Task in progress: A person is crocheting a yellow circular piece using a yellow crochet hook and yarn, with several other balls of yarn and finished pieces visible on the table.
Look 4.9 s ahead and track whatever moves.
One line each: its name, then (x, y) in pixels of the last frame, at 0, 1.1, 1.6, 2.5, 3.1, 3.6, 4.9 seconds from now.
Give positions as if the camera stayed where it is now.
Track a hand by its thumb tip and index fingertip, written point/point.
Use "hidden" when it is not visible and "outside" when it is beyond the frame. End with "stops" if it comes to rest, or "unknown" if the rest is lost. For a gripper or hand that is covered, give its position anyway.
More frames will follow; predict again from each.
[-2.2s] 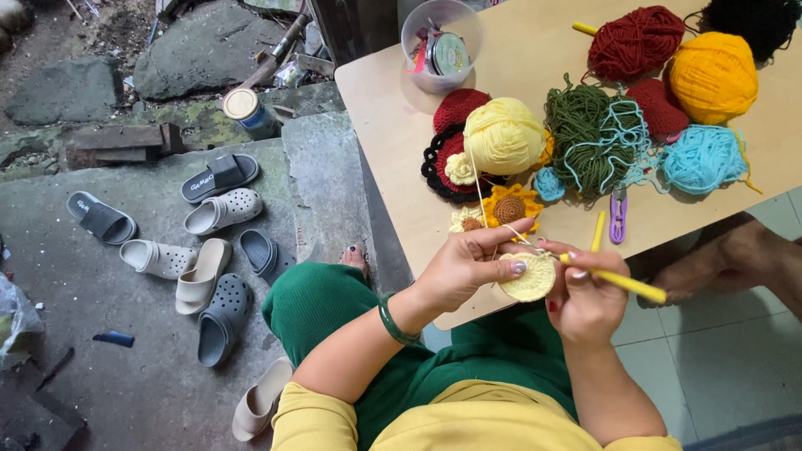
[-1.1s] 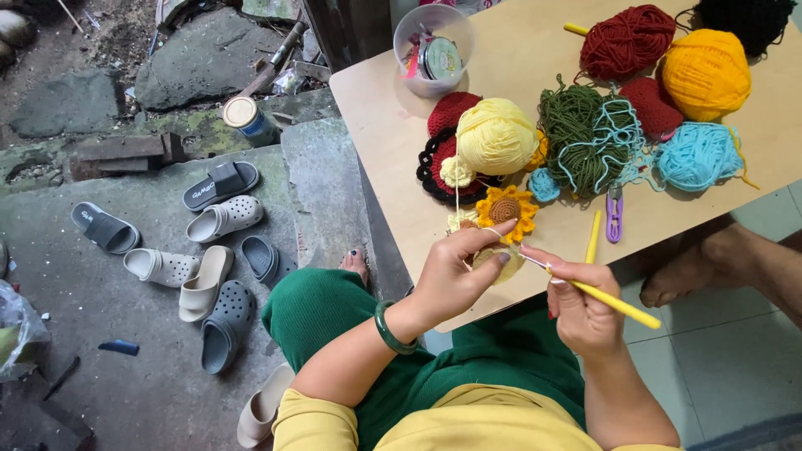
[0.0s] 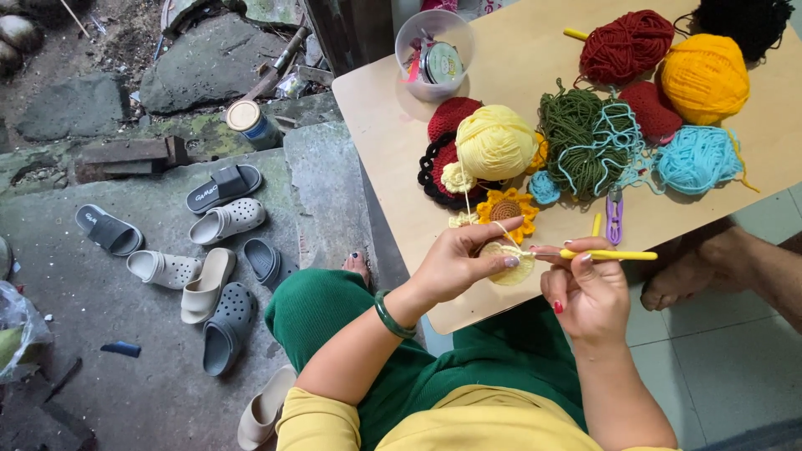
yellow crochet hook: (594, 256) (588, 288) (597, 286) (598, 285) (583, 282) (621, 265) hidden
pale yellow crocheted circle: (506, 263) (497, 267) (494, 274) (495, 276) (501, 275) (585, 313) hidden
pale yellow yarn ball: (495, 143) (495, 143) (495, 143) (495, 143) (495, 143) (495, 143) (477, 112)
left hand: (516, 262)/(520, 220) (513, 266)/(520, 219) (510, 276)/(524, 233) (511, 279)/(525, 236) (516, 275)/(523, 247) (498, 237)/(514, 205) (469, 164)/(484, 144)
right hand: (587, 256)/(573, 252) (559, 279)/(560, 277) (573, 278)/(568, 282) (572, 281)/(567, 281) (566, 280)/(557, 272) (620, 272)/(617, 266) outside

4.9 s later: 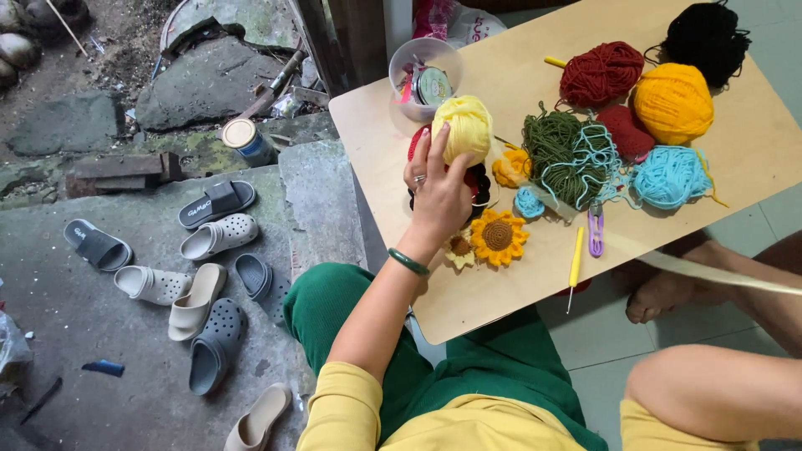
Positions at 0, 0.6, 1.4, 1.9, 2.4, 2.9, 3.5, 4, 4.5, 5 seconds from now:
yellow crochet hook: hidden (551, 247) (556, 293) (545, 300) (555, 289) (556, 290) (551, 288) (546, 280) (557, 290) (566, 292)
pale yellow crocheted circle: hidden (491, 278) (486, 278) (494, 286) (490, 289) (491, 290) (489, 293) (487, 288) (487, 292) (482, 295)
left hand: (456, 178)/(471, 159) (471, 248)/(466, 232) (498, 271)/(495, 216) (502, 277)/(499, 232) (501, 289)/(494, 228) (508, 292)/(499, 230) (508, 293)/(493, 221) (492, 276)/(487, 222) (502, 288)/(482, 215) (497, 292)/(478, 212)
right hand: outside (536, 250)/(527, 248) (525, 278)/(518, 271) (516, 276)/(515, 277) (533, 282)/(529, 274) (536, 283)/(528, 278) (526, 280)/(520, 277) (518, 275)/(517, 272) (528, 285)/(532, 281) (542, 288)/(546, 286)

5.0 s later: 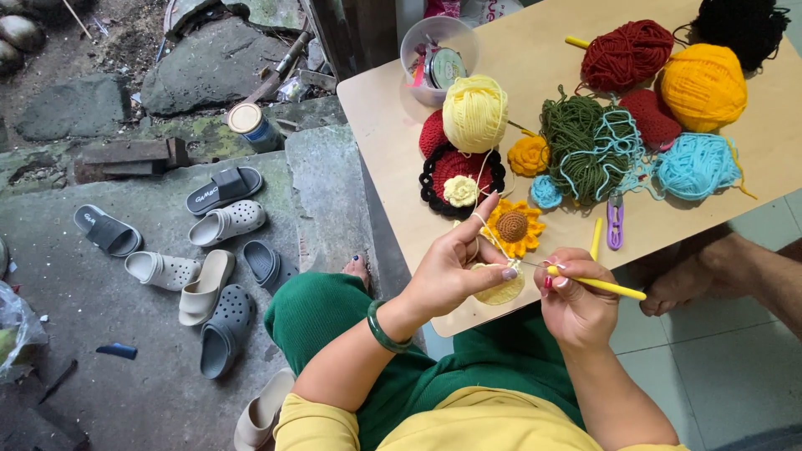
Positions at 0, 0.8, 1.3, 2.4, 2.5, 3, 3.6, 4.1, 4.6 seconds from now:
yellow crochet hook: (583, 281) (587, 287) (576, 269) (580, 267) (582, 266) (600, 273) (558, 305) (603, 268) (590, 269)
pale yellow crocheted circle: (497, 283) (484, 297) (482, 288) (510, 279) (507, 279) (498, 281) (515, 277) (504, 278) (507, 281)
left hand: (513, 280)/(495, 198) (507, 293)/(513, 218) (505, 290)/(519, 223) (512, 272)/(509, 210) (510, 273)/(509, 211) (503, 274)/(512, 208) (523, 273)/(512, 209) (506, 268)/(512, 214) (516, 282)/(517, 214)
right hand: (558, 277)/(562, 275) (554, 285)/(558, 288) (564, 271)/(557, 269) (568, 269)/(557, 265) (567, 268)/(555, 265) (574, 276)/(555, 281) (527, 269)/(524, 279) (588, 267)/(571, 269) (579, 267)/(565, 265)

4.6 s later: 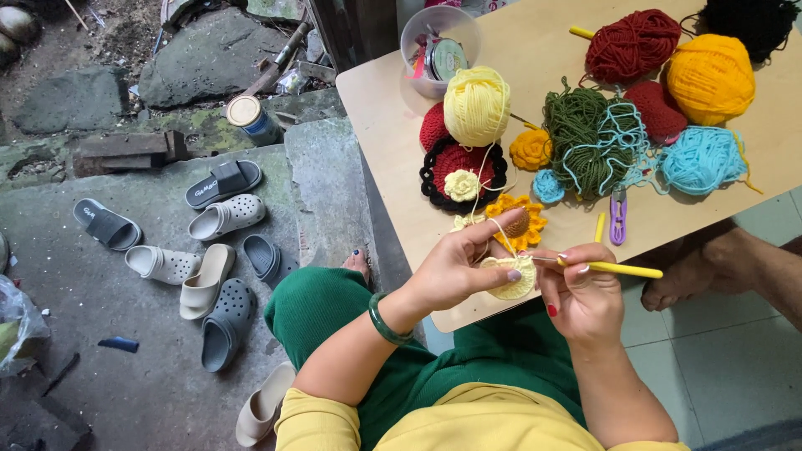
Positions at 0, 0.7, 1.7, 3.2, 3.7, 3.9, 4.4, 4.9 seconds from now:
yellow crochet hook: (594, 266) (588, 286) (587, 293) (578, 324) (568, 320) (589, 302) (601, 296) (578, 296)
pale yellow crocheted circle: (509, 278) (513, 285) (506, 278) (516, 292) (520, 294) (511, 289) (495, 292) (498, 278)
left hand: (519, 279)/(520, 210) (522, 291)/(526, 219) (523, 277)/(517, 212) (533, 295)/(534, 227) (535, 292)/(527, 224) (526, 288)/(520, 217) (519, 287)/(524, 218) (518, 279)/(523, 213)
right hand: (582, 264)/(568, 262) (564, 283)/(554, 276) (558, 280)/(559, 279) (534, 295)/(539, 296) (535, 292)/(543, 292) (560, 293)/(561, 288) (578, 294)/(571, 290) (545, 285)/(535, 279)

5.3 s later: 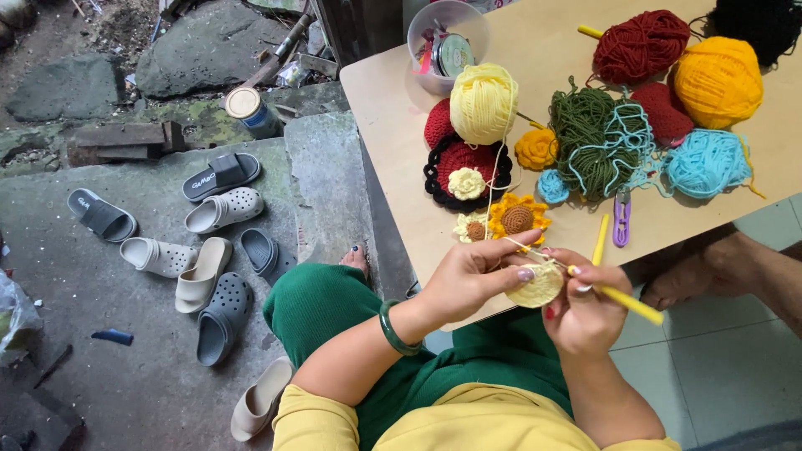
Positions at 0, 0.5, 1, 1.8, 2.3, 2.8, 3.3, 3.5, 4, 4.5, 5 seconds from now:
yellow crochet hook: (597, 286) (615, 278) (604, 298) (615, 296) (592, 305) (572, 323) (606, 300) (610, 300) (608, 301) (598, 311) (605, 308)
pale yellow crocheted circle: (533, 283) (511, 283) (512, 265) (506, 284) (511, 287) (520, 286) (504, 283) (503, 288) (501, 288) (506, 277) (511, 290)
left hand: (532, 274)/(541, 229) (522, 272)/(535, 250) (517, 265)/(520, 255) (513, 277)/(529, 239) (522, 279)/(526, 261) (540, 288)/(540, 240) (525, 282)/(532, 231) (522, 291)/(533, 242) (521, 293)/(533, 242) (533, 281)/(538, 234) (532, 286)/(535, 227)
right hand: (580, 279)/(575, 277) (588, 275)/(573, 279) (560, 282)/(549, 281) (584, 293)/(565, 292) (561, 295)/(553, 294) (540, 292)/(538, 300) (575, 292)/(576, 299) (580, 293)/(578, 299) (583, 292)/(578, 296) (561, 297)/(559, 293) (569, 293)/(573, 295)

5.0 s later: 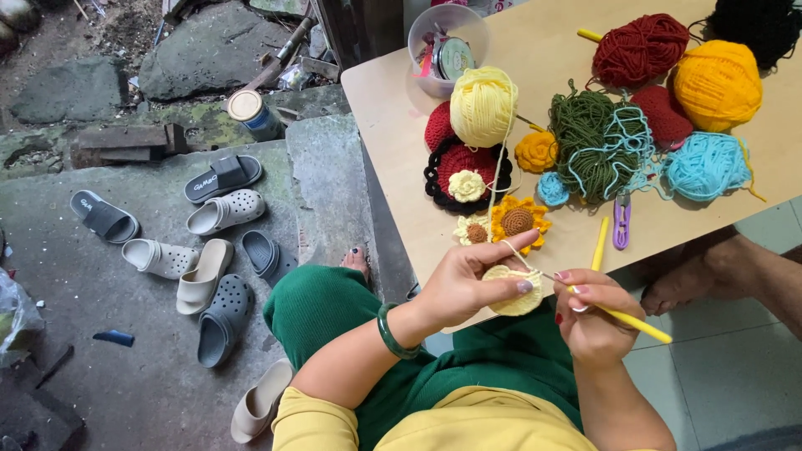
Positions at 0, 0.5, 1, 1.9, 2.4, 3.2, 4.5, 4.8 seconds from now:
yellow crochet hook: (606, 309) (611, 292) (569, 320) (619, 277) (565, 312) (608, 275) (600, 299) (603, 302)
pale yellow crocheted circle: (513, 291) (502, 292) (523, 280) (512, 285) (508, 264) (513, 272) (505, 279) (499, 282)
left hand: (533, 287)/(536, 228) (520, 294)/(538, 245) (534, 273)/(535, 254) (523, 281)/(537, 263) (526, 263)/(522, 245) (517, 271)/(525, 254) (524, 276)/(529, 222) (518, 284)/(526, 231)
right hand: (570, 295)/(575, 297) (593, 289)/(585, 286) (544, 287)/(535, 287) (589, 280)/(581, 280) (536, 278)/(525, 283) (597, 275)/(584, 272) (568, 292)/(571, 294) (573, 294)/(575, 300)

